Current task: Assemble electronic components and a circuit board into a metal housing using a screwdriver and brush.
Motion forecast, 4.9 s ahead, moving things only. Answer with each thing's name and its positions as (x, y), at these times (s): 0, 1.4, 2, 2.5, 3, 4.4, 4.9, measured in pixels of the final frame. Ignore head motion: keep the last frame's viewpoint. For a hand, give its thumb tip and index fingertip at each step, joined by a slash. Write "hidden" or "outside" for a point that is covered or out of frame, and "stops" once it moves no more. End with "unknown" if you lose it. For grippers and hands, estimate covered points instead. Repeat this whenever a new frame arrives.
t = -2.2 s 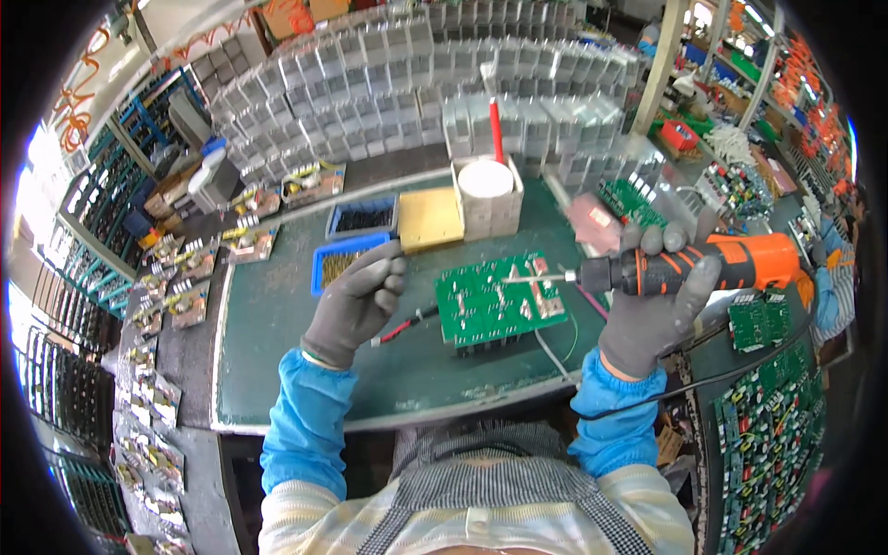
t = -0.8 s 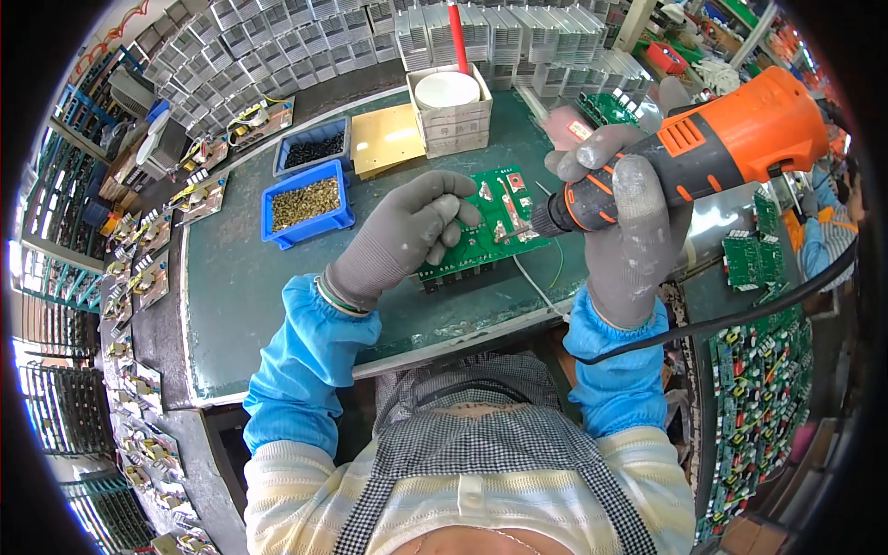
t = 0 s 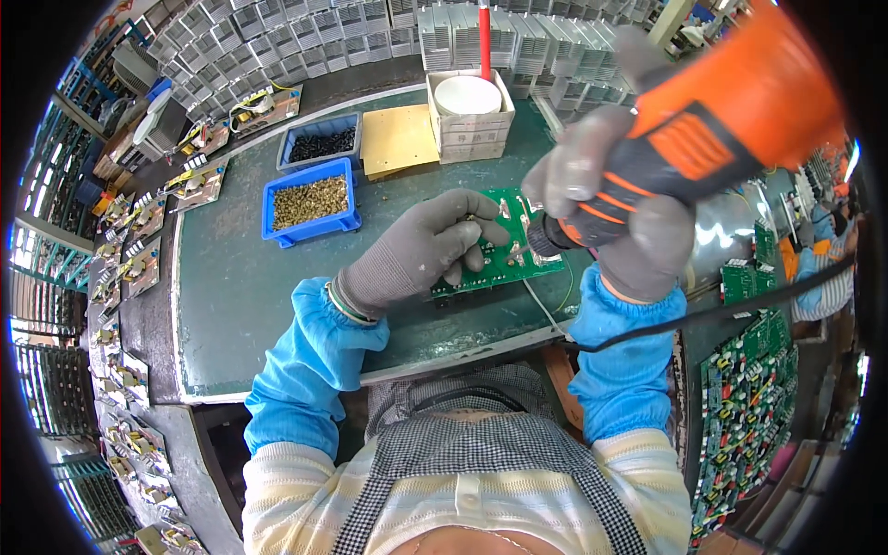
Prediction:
orange and black electric screwdriver: (680, 146) (720, 234) (555, 147) (424, 115) (699, 192) (697, 225) (599, 242)
green circuit board with aluminum heat sinks: (497, 243) (481, 242) (481, 242) (469, 258) (487, 246) stops
left hand: (476, 229)/(495, 221) (450, 253)/(461, 223) (365, 243)/(380, 217) (436, 216)/(443, 206) (442, 226)/(458, 203) (424, 223)/(420, 179) (422, 293)/(429, 197)
right hand: (640, 197)/(578, 101) (758, 254)/(741, 146) (465, 194)/(462, 150) (376, 201)/(371, 152) (734, 204)/(704, 96) (743, 228)/(716, 183) (644, 228)/(609, 209)

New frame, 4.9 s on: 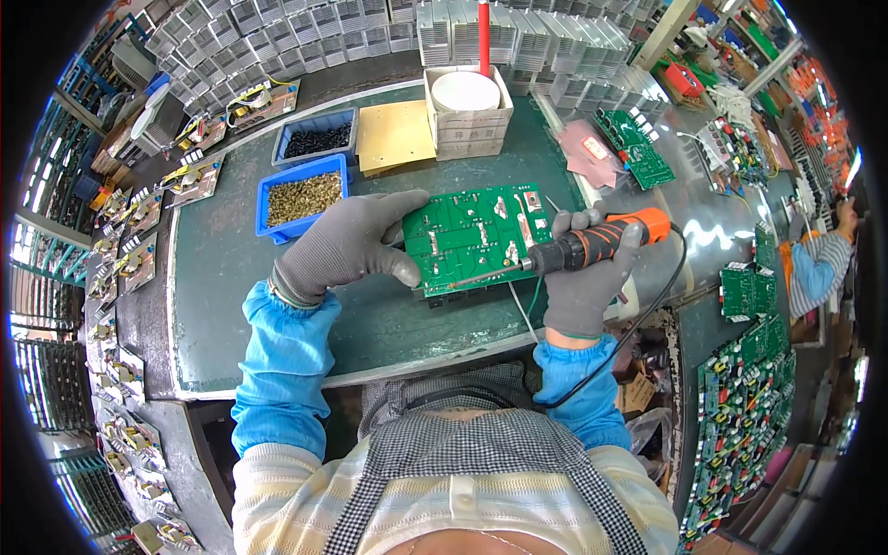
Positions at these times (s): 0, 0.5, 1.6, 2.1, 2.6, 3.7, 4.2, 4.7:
orange and black electric screwdriver: (597, 243) (629, 235) (606, 65) (613, 65) (617, 81) (607, 64) (562, 47) (617, 118)
left hand: (416, 293)/(424, 194) (421, 291)/(424, 195) (428, 312)/(405, 201) (423, 304)/(406, 209) (425, 308)/(406, 207) (422, 300)/(406, 204) (421, 296)/(411, 204) (364, 197)/(387, 193)
right hand: (644, 229)/(608, 209) (678, 225)/(643, 195) (544, 80)/(539, 67) (553, 82)/(553, 61) (569, 95)/(569, 63) (555, 80)/(546, 67) (522, 69)/(521, 62) (633, 103)/(594, 36)

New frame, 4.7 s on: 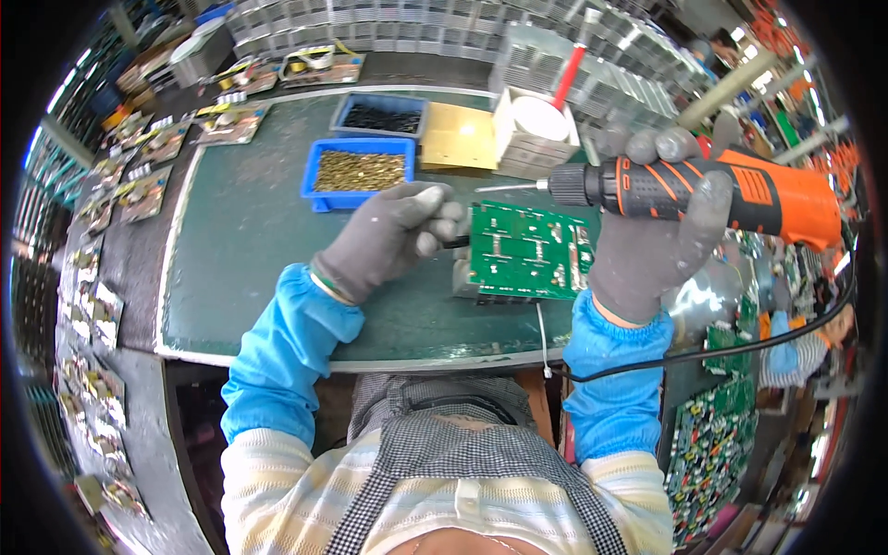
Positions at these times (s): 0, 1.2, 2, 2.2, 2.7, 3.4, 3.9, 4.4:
orange and black electric screwdriver: (701, 191) (677, 191) (668, 193) (676, 186) (666, 174) (571, 81) (666, 82) (675, 343)
left hand: (430, 189)/(448, 190) (433, 200)/(455, 185) (448, 217)/(461, 200) (415, 174)/(422, 156) (474, 305)/(460, 194) (467, 306)/(464, 204) (449, 298)/(449, 205) (435, 271)/(454, 205)
right hand: (721, 189)/(696, 125) (694, 193)/(695, 108) (682, 184)/(670, 118) (671, 160)/(675, 115) (632, 156)/(661, 112) (525, 92)/(524, 72) (641, 115)/(611, 49) (671, 323)/(681, 300)

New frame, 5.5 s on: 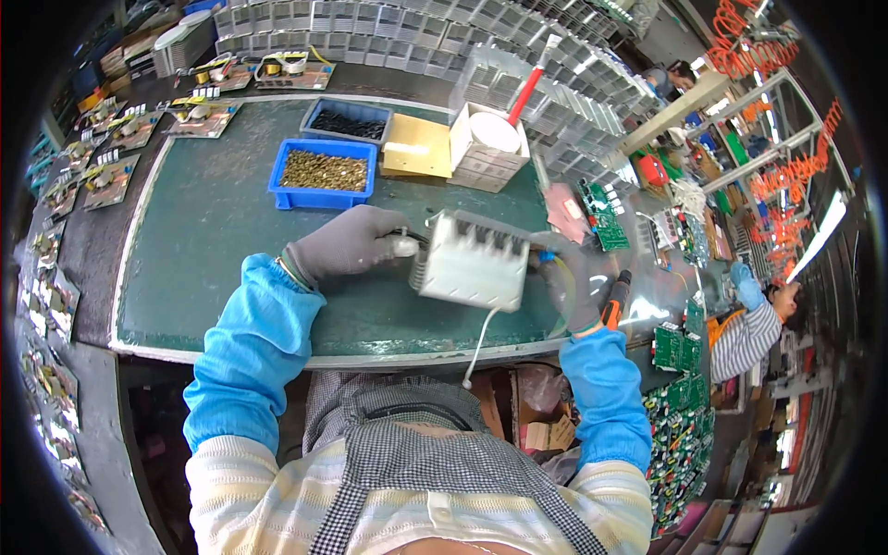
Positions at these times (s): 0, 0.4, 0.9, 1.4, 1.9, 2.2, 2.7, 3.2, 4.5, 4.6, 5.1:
green circuit board with aluminum heat sinks: (475, 262) (463, 261) (460, 256) (462, 257) (461, 256) (465, 220) (467, 205) (460, 203) (462, 202) stops
red-handled brush: (527, 93) (527, 93) (527, 93) (527, 93) (527, 93) (527, 93) (530, 92) (634, 127) (554, 185) (593, 177) (584, 168)
left hand: (417, 248)/(412, 246) (408, 266)/(400, 270) (397, 276)/(377, 262) (401, 315)/(402, 216) (407, 303)/(398, 247) (429, 256)/(415, 234) (433, 238)/(414, 229) (433, 234)/(416, 224) (438, 230)/(424, 221) (442, 230)/(426, 222) (440, 234)/(412, 231)
right hand: (535, 257)/(531, 245) (517, 274)/(513, 292) (549, 277)/(547, 254) (517, 256)/(523, 233) (502, 237)/(499, 223) (508, 211)/(507, 199) (505, 138)/(511, 107) (602, 112)/(608, 96) (533, 170)/(532, 151) (557, 169)/(558, 149) (524, 171)/(527, 162)

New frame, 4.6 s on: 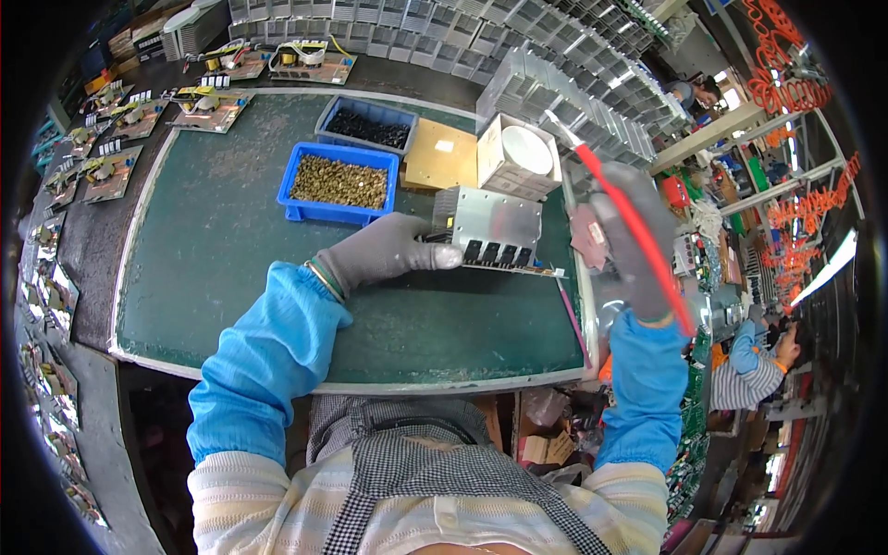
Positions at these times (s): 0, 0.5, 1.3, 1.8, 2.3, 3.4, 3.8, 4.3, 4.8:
green circuit board with aluminum heat sinks: (491, 232) (491, 234) (490, 231) (490, 234) hidden (488, 243) (483, 250) (484, 252) (487, 244)
red-handled brush: (627, 219) (625, 218) (648, 232) (637, 234) (634, 237) (651, 281) (638, 300) (660, 311) (652, 295)
right hand: (589, 205)/(593, 184) (560, 214)/(562, 201) (595, 226)/(596, 216) (573, 225)/(572, 210) (576, 228)/(577, 219) (598, 261)/(604, 252) (589, 278)/(596, 267) (627, 295)/(638, 281) (624, 284)/(636, 262)

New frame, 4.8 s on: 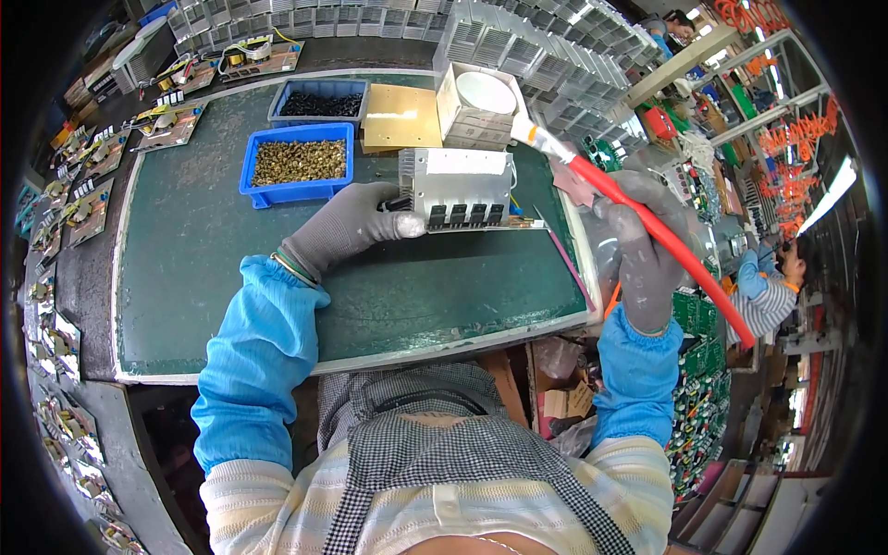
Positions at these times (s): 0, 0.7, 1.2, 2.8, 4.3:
green circuit board with aluminum heat sinks: (459, 191) (456, 184) (458, 188) (460, 190) (466, 245)
red-handled brush: (644, 218) (581, 192) (643, 158) (674, 206) (639, 105)
left hand: (429, 228)/(411, 199) (428, 219)/(410, 198) (429, 227)/(409, 197) (431, 232)/(409, 196) (403, 283)/(409, 196)
right hand: (610, 209)/(619, 183) (555, 165)/(550, 154) (612, 164)/(599, 139) (676, 195)/(664, 183) (617, 105)/(606, 97)

